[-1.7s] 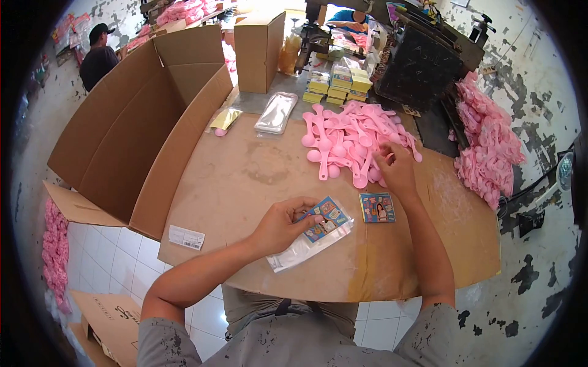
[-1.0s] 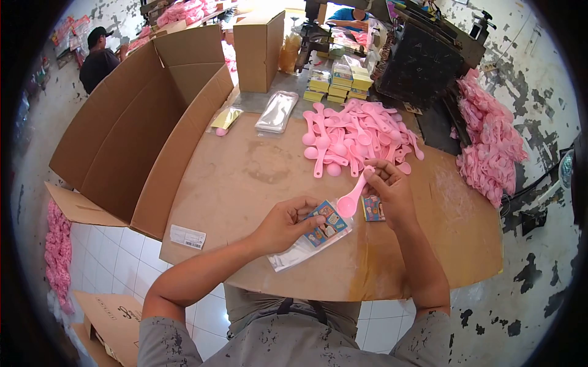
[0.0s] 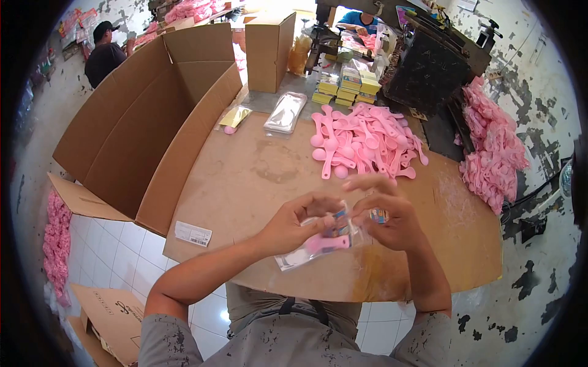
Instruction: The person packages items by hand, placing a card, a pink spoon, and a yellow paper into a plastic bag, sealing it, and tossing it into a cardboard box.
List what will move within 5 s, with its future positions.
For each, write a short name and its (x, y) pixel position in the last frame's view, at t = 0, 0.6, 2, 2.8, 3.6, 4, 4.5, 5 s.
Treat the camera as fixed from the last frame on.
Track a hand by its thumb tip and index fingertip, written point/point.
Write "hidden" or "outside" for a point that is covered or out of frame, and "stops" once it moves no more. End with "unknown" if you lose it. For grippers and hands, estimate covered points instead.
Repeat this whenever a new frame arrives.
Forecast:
blue picture card with yellow back: (333, 229) (333, 238) (317, 234) (320, 231) (328, 233) (332, 234) (330, 236) (329, 230)
pink plastic spoon: (327, 243) (326, 255) (313, 256) (315, 252) (324, 254) (329, 255) (326, 260) (327, 254)
left hand: (328, 221)/(337, 206) (327, 223)/(341, 210) (318, 208)/(323, 190) (318, 204)/(324, 204) (322, 212)/(329, 207) (321, 217)/(333, 208) (319, 219)/(328, 212) (321, 215)/(329, 207)
right hand: (351, 220)/(349, 217) (350, 213)/(352, 203) (470, 199)/(473, 188) (334, 223)/(333, 206) (343, 217)/(339, 211) (349, 219)/(343, 213) (347, 221)/(342, 216) (343, 231)/(339, 212)

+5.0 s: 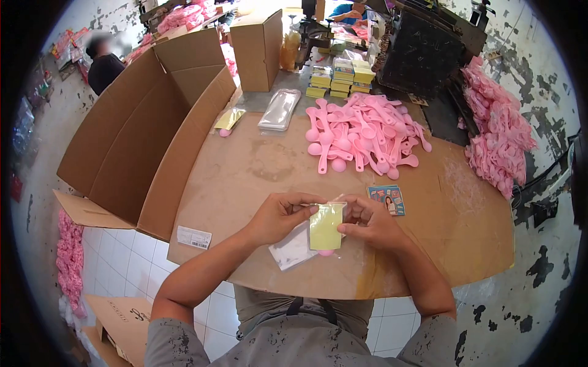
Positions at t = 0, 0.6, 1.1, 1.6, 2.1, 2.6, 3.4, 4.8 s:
blue picture card with yellow back: (326, 227) (233, 127) hidden hidden hidden hidden hidden hidden
clear plastic bag: (326, 228) (240, 127) hidden hidden hidden hidden hidden hidden
pink plastic spoon: (325, 251) (272, 135) hidden hidden hidden hidden hidden hidden
blue picture card with yellow back: (387, 199) (387, 199) (385, 202) (386, 197) (363, 196) (343, 223) (321, 215) (314, 249)
clear plastic bag: hidden (315, 233) (315, 233) (315, 233) (314, 233) (320, 240) (312, 227) (310, 244)
pink plastic spoon: hidden hidden hidden hidden hidden hidden (391, 139) (317, 240)
left hand: (316, 211)/(324, 202) (249, 152)/(254, 140) (327, 218)/(321, 201) (323, 210)/(323, 203) (327, 200)/(328, 191) (339, 226)/(345, 208) (329, 205)/(334, 190) (331, 217)/(343, 202)
right hand: (341, 226)/(335, 207) (380, 197)/(379, 189) (393, 204)/(395, 188) (394, 198)/(397, 188) (381, 198)/(379, 187) (361, 213)/(359, 198) (398, 148)/(399, 141) (348, 218)/(341, 208)

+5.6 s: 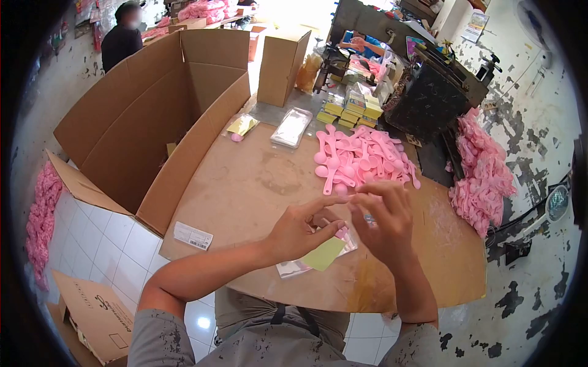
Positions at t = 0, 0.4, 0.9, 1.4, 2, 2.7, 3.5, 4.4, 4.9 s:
blue picture card with yellow back: (324, 253) (320, 260) (322, 252) (325, 247) (328, 247) (336, 244) stops
clear plastic bag: (326, 250) (325, 255) (324, 249) (327, 244) (329, 244) (337, 241) stops
pink plastic spoon: (342, 233) (341, 233) (339, 232) (340, 227) (341, 226) (347, 224) (350, 225) (347, 223) (348, 220)
left hand: (337, 228)/(344, 200) (337, 237)/(346, 207) (337, 226)/(342, 207) (337, 220)/(340, 216) (337, 222)/(340, 217) (334, 224)/(339, 217) (329, 225)/(341, 219) (334, 220)/(338, 216) (333, 219)/(340, 208)
right hand: (360, 205)/(361, 197) (359, 205)/(359, 195) (454, 224)/(458, 212) (393, 221)/(393, 209) (347, 230)/(346, 222) (357, 227)/(356, 223) (361, 229)/(357, 223) (355, 228)/(352, 220) (353, 230)/(352, 211)

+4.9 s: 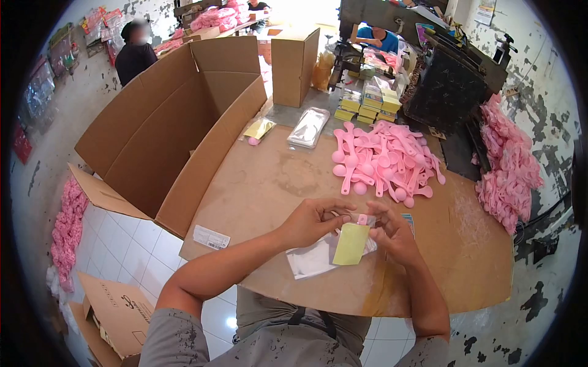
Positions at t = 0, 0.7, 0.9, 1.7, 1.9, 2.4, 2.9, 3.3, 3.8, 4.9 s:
blue picture card with yellow back: (351, 244) (359, 234) (324, 160) hidden hidden hidden hidden hidden hidden hidden
clear plastic bag: (352, 240) (359, 230) (318, 153) hidden hidden hidden hidden hidden hidden hidden
pink plastic spoon: (363, 220) (369, 210) hidden hidden hidden hidden hidden hidden hidden hidden
blue picture card with yellow back: (406, 221) (406, 221) (406, 221) (402, 226) (403, 220) (383, 231) (383, 222) (382, 219) (375, 230) (355, 231)
clear plastic bag: (317, 259) (317, 259) (317, 259) (317, 259) (317, 259) (340, 251) (337, 249) (340, 249) stops
left hand: (347, 220)/(355, 208) (351, 226)/(352, 221) (303, 164)/(307, 163) (343, 231)/(343, 225) (343, 231)/(344, 224) (348, 234)/(349, 223) (348, 222)/(351, 210) (349, 228)/(352, 207) (349, 232)/(355, 203) (350, 234)/(356, 206)
right hand: (368, 231)/(368, 211) (375, 229)/(375, 213) (395, 216)/(394, 204) (407, 224)/(412, 216) (408, 218)/(409, 213) (386, 231)/(383, 223) (391, 225)/(392, 207) (392, 220)/(393, 207) (387, 226)/(384, 215) (369, 236)/(371, 219)

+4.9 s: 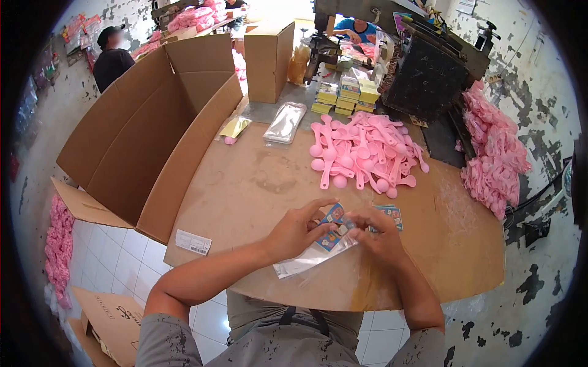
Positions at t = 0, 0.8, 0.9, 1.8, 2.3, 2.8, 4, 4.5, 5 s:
blue picture card with yellow back: (334, 228) (320, 240) (321, 238) (317, 226) (316, 250) (314, 269) (316, 256) (321, 240) (327, 244)
clear plastic bag: (317, 248) (318, 243) (322, 239) (315, 232) (318, 250) (311, 262) (318, 251) (323, 238) (327, 241)
pink plastic spoon: hidden hidden hidden (359, 205) (345, 237) (321, 260) (323, 234) hidden hidden
left hand: (331, 229)/(336, 201) (332, 231)/(337, 208) (331, 228)/(337, 207) (327, 219)/(330, 196) (337, 237)/(342, 228) (334, 244)/(349, 229) (328, 235)/(334, 202) (327, 217)/(337, 197) (327, 214)/(331, 186)
right hand: (350, 231)/(352, 213) (353, 229)/(346, 223) (362, 214)/(356, 210) (375, 208)/(369, 205) (362, 216)/(341, 195) (351, 244)/(347, 238) (344, 210)/(341, 199) (471, 202)/(469, 197) (394, 215)/(390, 203)

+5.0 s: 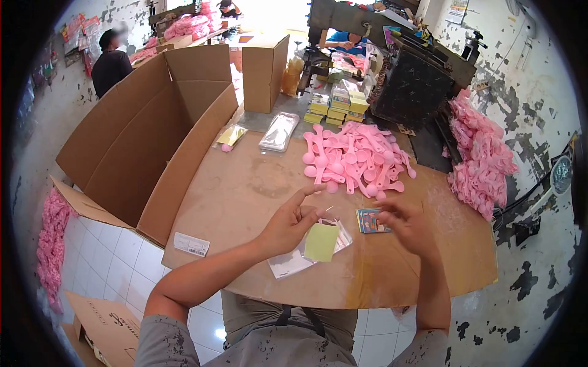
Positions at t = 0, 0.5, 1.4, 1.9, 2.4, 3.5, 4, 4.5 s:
blue picture card with yellow back: (322, 242) (326, 231) (330, 235) (330, 230) (335, 230) hidden hidden hidden
clear plastic bag: (322, 239) (326, 229) (331, 234) (330, 228) (336, 228) hidden hidden hidden
bagged yellow card and pink spoon: (231, 137) (231, 137) (231, 137) (231, 137) (231, 137) (254, 111) hidden hidden
left hand: (322, 214)/(324, 188) (321, 215)/(325, 206) (322, 218)/(327, 211) (320, 213)/(326, 203) (322, 226)/(326, 219) (239, 140)/(250, 125) (250, 153)/(245, 140) (320, 231)/(319, 220)
right hand: (383, 214)/(379, 204) (343, 217)/(338, 209) (348, 220)/(345, 214) (345, 226)/(340, 211) (350, 226)/(344, 214) (346, 221)/(343, 214) (351, 217)/(349, 211) (385, 220)/(385, 210)

